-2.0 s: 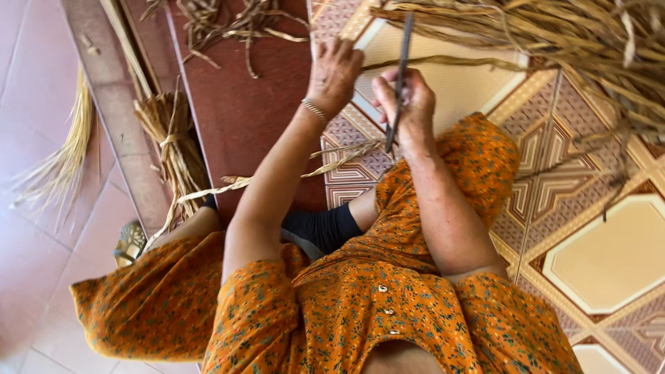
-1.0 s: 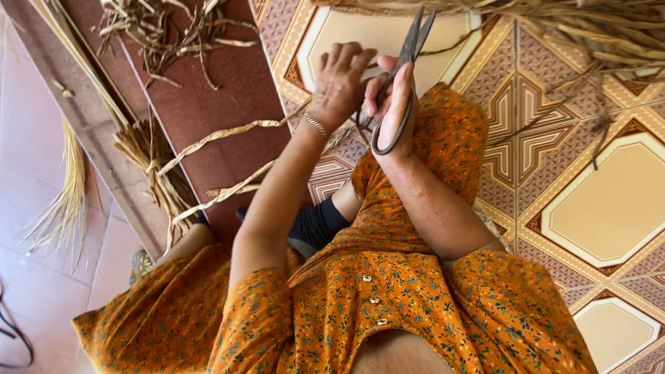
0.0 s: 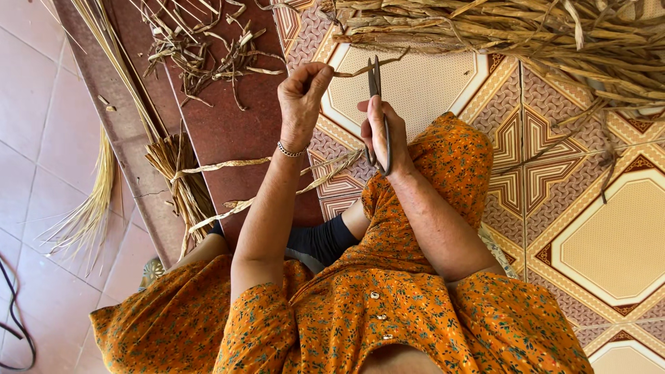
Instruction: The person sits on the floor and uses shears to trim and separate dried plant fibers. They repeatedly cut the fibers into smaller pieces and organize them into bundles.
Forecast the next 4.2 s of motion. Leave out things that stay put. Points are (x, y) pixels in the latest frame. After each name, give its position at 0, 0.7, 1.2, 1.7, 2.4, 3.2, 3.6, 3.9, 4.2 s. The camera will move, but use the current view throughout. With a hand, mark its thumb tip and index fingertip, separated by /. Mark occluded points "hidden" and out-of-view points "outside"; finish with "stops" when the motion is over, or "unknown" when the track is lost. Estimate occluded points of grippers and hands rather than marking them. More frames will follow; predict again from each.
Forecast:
large black metal shears: (376, 106) (434, 95) (411, 94) (412, 100) (409, 99) (354, 120) (346, 139) (351, 124) (370, 108)
dried plant fiber strand: (296, 119) (270, 169) stops
pair of dried fiber strands: hidden hidden hidden (466, 44) (458, 41) (375, 87) (311, 110) (279, 146) (270, 153)
short fiber offcut: hidden (362, 54) (247, 33) hidden hidden hidden hidden hidden hidden
left hand: (327, 72)/(329, 69) (371, 77)/(363, 76) (260, 29)/(267, 33) (343, 49)/(338, 37) (352, 51)/(357, 32) (223, 124)/(224, 114) (182, 166)/(179, 158) (177, 184)/(170, 178) (167, 198)/(162, 183)
right hand: (376, 102)/(359, 113) (461, 85)/(420, 82) (439, 77)/(395, 89) (444, 82)/(399, 90) (439, 81)/(396, 90) (344, 115)/(339, 126) (323, 137)/(330, 134) (333, 122)/(337, 126) (371, 97)/(359, 100)

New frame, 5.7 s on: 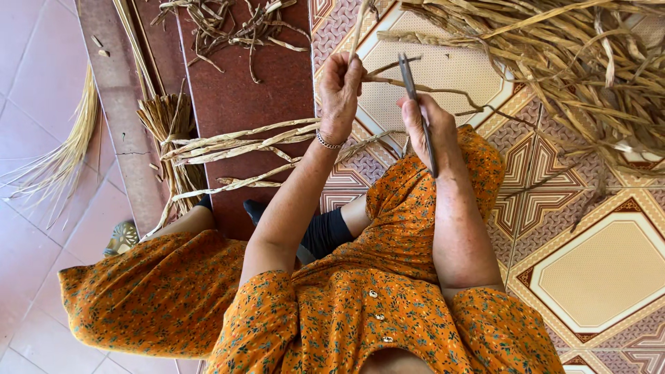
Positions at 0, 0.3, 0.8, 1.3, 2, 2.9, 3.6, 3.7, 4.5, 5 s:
large black metal shears: (418, 109) (412, 115) (403, 110) (405, 106) (447, 85) (449, 99) (415, 116) (411, 118) (442, 104) (446, 103)
pair of dried fiber strands: (330, 104) (329, 101) (336, 105) (336, 104) (348, 107) (358, 97) (348, 88) (344, 87) (358, 96) (337, 123)
left hand: (358, 62)/(358, 64) (354, 60)/(350, 58) (364, 71)/(366, 68) (370, 79)/(364, 72) (360, 83)/(367, 81) (380, 89)/(371, 72) (351, 64)/(354, 64) (348, 63)/(350, 61) (370, 82)/(368, 78) (390, 96)/(400, 87)
right hand: (409, 105)/(403, 106) (400, 107)/(404, 110) (392, 103)/(394, 100) (397, 102)/(392, 104) (468, 67)/(426, 75) (478, 91)/(426, 94) (434, 102)/(392, 116) (430, 104)/(388, 118) (455, 103)/(418, 105) (465, 96)/(425, 98)

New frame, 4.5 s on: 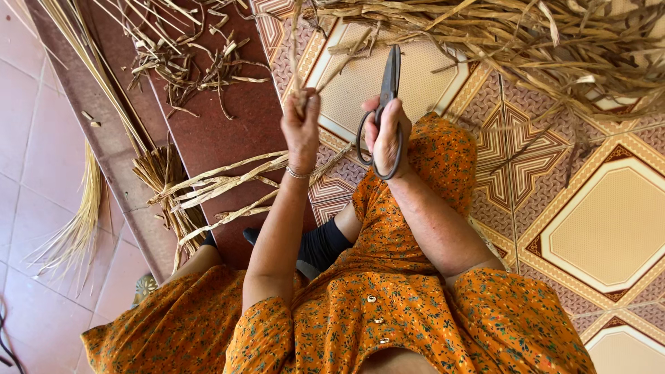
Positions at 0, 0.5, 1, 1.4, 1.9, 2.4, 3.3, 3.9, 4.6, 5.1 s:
large black metal shears: (387, 107) (390, 105) (412, 102) (396, 98) (407, 95) (355, 106) (363, 114) (346, 126) (399, 101) (394, 97)
pair of dried fiber strands: (299, 123) (286, 152) (286, 152) (286, 152) (286, 152) (286, 152) (286, 152) (286, 152) hidden hidden
dried plant fiber strand: hidden hidden hidden (455, 27) (457, 36) (322, 77) (265, 140) (261, 140) (272, 155) (272, 155)
short fiber offcut: hidden (369, 44) (358, 31) (215, 37) hidden hidden hidden hidden hidden hidden
left hand: (321, 99)/(318, 96) (346, 107)/(353, 96) (360, 38)/(356, 40) (237, 55)/(231, 34) (355, 49)/(353, 50) (211, 120)/(212, 119) (322, 95)/(320, 92) (316, 94)/(312, 93) (325, 86)/(315, 85) (300, 28)/(292, 6)
right hand: (395, 104)/(367, 112) (404, 94)/(370, 104) (440, 83)/(398, 91) (424, 80)/(384, 92) (433, 76)/(391, 85) (350, 95)/(333, 115) (371, 93)/(347, 113) (339, 118)/(339, 131) (421, 81)/(384, 93) (419, 72)/(378, 93)

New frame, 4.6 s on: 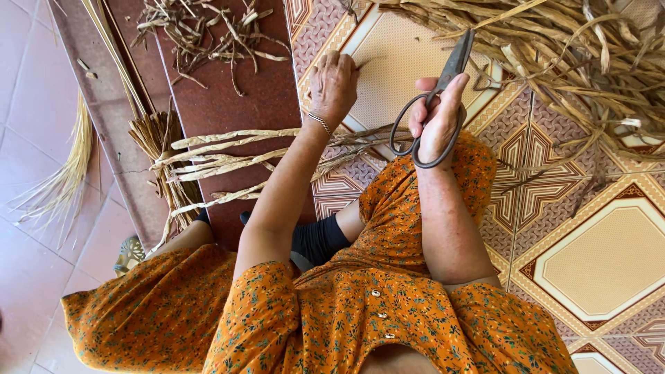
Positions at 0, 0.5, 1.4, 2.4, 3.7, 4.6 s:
large black metal shears: (439, 96) (434, 92) (413, 96) (405, 93) (445, 78) (417, 89)
dried plant fiber strand: hidden hidden (305, 83) (311, 78) (285, 126) (285, 126)
dried plant fiber strand: hidden hidden hidden hidden (414, 45) (310, 76)
left hand: (356, 71)/(345, 68) (344, 6)/outside (191, 127)/(190, 120) (345, 53)/(345, 52) (373, 52)/(370, 50) (341, 74)/(343, 62)
right hand: (468, 78)/(423, 85) (466, 69)/(416, 85) (433, 76)/(394, 91) (416, 79)/(384, 93) (458, 70)/(423, 75) (429, 80)/(397, 90)

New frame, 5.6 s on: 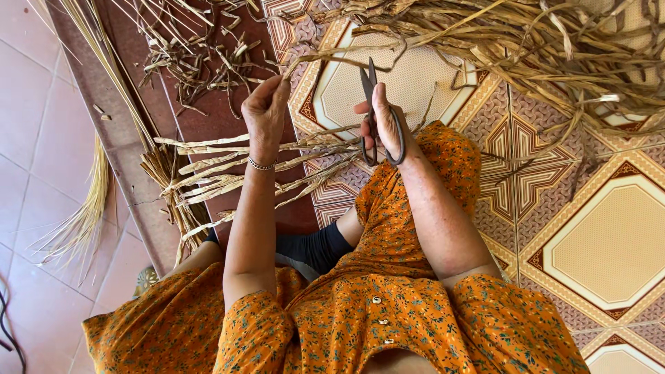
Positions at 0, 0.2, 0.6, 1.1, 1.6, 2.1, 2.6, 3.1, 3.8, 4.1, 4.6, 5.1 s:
large black metal shears: (375, 106) (380, 105) (433, 98) (465, 98) (443, 94) (434, 97) (420, 99) (409, 98) (386, 107) (387, 105) (407, 96) (430, 89)
dried plant fiber strand: (265, 104) (265, 109) (284, 147) (274, 144) (274, 144) (274, 144) (274, 144) (274, 144) (274, 144) (274, 144) hidden hidden
dried plant fiber strand: (416, 42) (416, 42) (416, 42) (416, 42) (416, 42) (416, 55) (312, 74) (312, 67) (296, 101) (298, 109) (277, 114) (250, 114)
short fiber offcut: hidden hidden (394, 71) (402, 68) (214, 67) hidden hidden hidden hidden hidden hidden hidden
left hand: (285, 84)/(285, 76) (287, 92)/(287, 84) (338, 134)/(338, 127) (403, 100)/(400, 72) (239, 75)/(235, 64) (348, 68)/(354, 63) (192, 126)/(190, 116) (377, 66)/(374, 52) (336, 76)/(335, 73) (339, 93)/(341, 89) (366, 114)/(368, 106) (383, 36)/(398, 19)
right hand: (384, 89)/(358, 113) (390, 87)/(365, 115) (453, 93)/(414, 90) (500, 94)/(453, 83) (473, 83)/(426, 83) (462, 84)/(418, 89) (442, 82)/(400, 92) (426, 77)/(389, 96) (383, 93)/(370, 105) (384, 95)/(372, 107) (408, 92)/(387, 99) (445, 81)/(410, 86)

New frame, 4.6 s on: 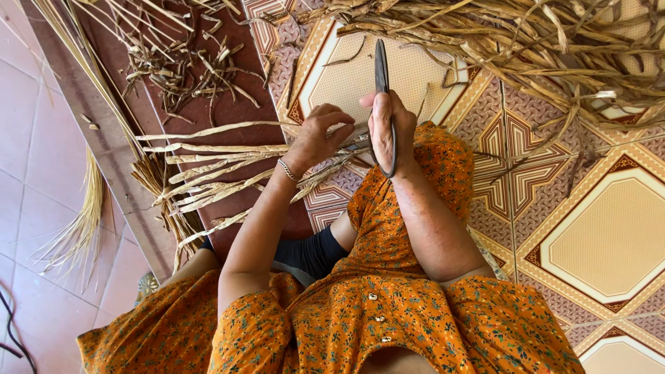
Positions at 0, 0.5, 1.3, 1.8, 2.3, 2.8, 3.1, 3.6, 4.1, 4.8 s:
large black metal shears: (383, 102) (406, 93) (359, 120) (351, 133) (409, 104) (349, 149) (436, 94) (352, 120) (366, 97) (359, 132)
dried plant fiber strand: (260, 123) (230, 125) stops
small bunch of dried fiber strands: hidden (448, 22) (301, 119) (279, 143) (304, 137) (284, 119) (258, 128) (252, 133) (256, 141) (242, 134)
left hand: (347, 120)/(348, 112) (360, 40)/(374, 21) (171, 154)/(169, 146) (156, 177)/(156, 176) (315, 141)/(300, 113) (301, 111)/(301, 105) (273, 105)/(282, 106) (259, 117)/(268, 110) (270, 130)/(274, 122) (240, 119)/(248, 113)
right hand: (383, 98)/(364, 105) (419, 86)/(386, 91) (361, 107)/(342, 125) (352, 115)/(339, 127) (434, 91)/(393, 92) (342, 141)/(340, 145) (473, 73)/(431, 62) (370, 98)/(334, 116) (363, 84)/(351, 96) (382, 108)/(340, 129)

